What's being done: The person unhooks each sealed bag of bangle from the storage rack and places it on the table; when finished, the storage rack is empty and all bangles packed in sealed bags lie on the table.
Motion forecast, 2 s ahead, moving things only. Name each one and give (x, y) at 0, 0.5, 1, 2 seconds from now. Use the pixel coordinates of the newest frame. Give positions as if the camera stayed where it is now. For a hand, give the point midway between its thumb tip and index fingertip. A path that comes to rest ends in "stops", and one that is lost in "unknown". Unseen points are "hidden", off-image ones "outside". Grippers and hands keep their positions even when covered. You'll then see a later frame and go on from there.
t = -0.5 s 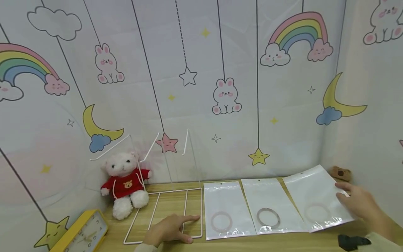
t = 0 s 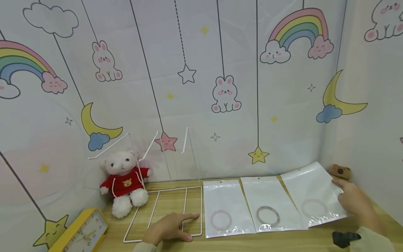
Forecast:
sealed bag with pale bangle: (315, 195) (315, 193) (313, 199) (308, 204)
right hand: (332, 186) (331, 182) (321, 179) (279, 169)

